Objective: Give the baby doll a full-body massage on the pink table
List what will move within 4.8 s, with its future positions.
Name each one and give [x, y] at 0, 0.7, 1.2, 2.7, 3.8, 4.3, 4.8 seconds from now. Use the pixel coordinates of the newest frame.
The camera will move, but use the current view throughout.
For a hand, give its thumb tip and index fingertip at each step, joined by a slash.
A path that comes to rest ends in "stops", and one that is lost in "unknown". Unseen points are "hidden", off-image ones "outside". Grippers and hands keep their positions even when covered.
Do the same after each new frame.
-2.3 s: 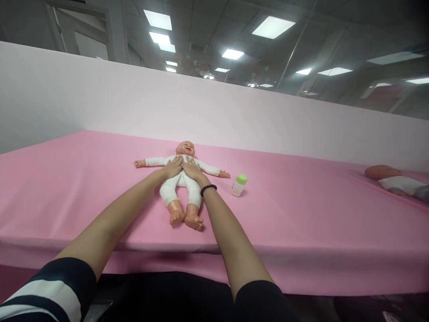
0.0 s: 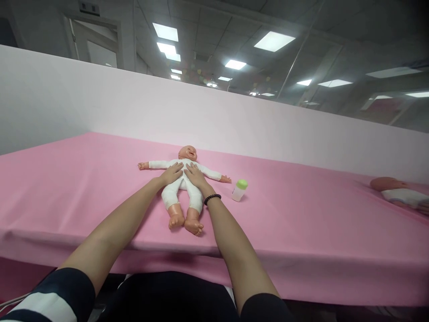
left hand: [182, 171]/[185, 165] [183, 170]/[188, 166] [180, 169]/[182, 170] [183, 171]/[184, 165] [185, 173]/[188, 165] [174, 168]/[170, 162] [155, 169]/[149, 158]
right hand: [185, 170]/[186, 164] [185, 170]/[182, 165] [190, 168]/[191, 173] [185, 170]/[187, 163] [186, 170]/[186, 163] [198, 170]/[208, 168] [218, 178]/[223, 176]

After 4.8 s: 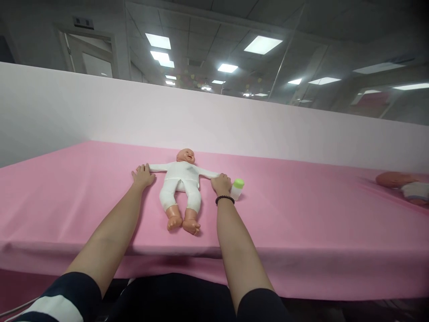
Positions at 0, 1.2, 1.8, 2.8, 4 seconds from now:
left hand: [153, 174]/[147, 164] [152, 160]/[149, 161] [172, 174]/[177, 170] [157, 161]/[156, 158] [154, 164]/[151, 163]
right hand: [215, 179]/[220, 177] [219, 165]/[220, 165] [194, 176]/[188, 172] [214, 162]/[215, 158] unknown

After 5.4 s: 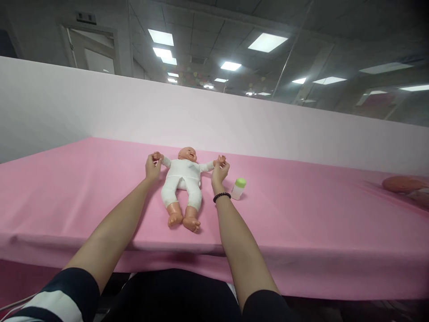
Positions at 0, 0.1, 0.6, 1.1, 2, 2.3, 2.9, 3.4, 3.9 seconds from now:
left hand: [161, 160]/[159, 157] [166, 162]/[166, 158] [170, 163]/[169, 160] [151, 162]/[148, 163] [160, 160]/[156, 159] [152, 163]/[148, 162] [176, 168]/[177, 167] [153, 159]/[150, 160] [157, 159]/[154, 157]
right hand: [218, 162]/[220, 161] [212, 160]/[214, 159] [202, 161]/[203, 158] unknown

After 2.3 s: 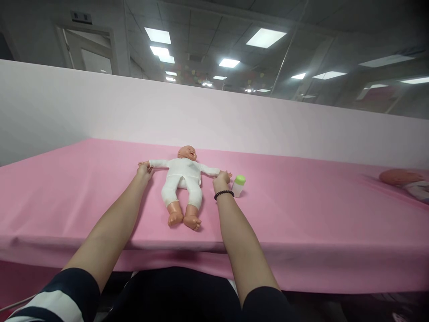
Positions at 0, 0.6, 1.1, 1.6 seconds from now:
left hand: [151, 163]/[147, 162] [175, 167]/[177, 166] [152, 159]/[149, 160] [156, 158]/[153, 156]
right hand: [226, 169]/[221, 169] [191, 170]/[186, 165] [219, 161]/[220, 158] [220, 162]/[221, 158]

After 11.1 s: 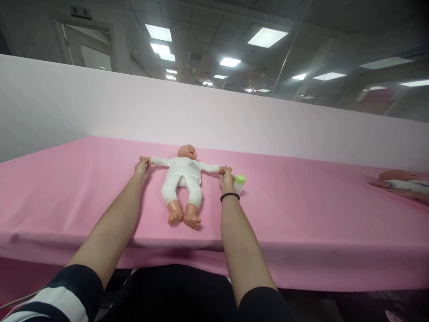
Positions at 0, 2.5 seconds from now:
right hand: [224, 166]/[222, 166] [209, 164]/[208, 163]

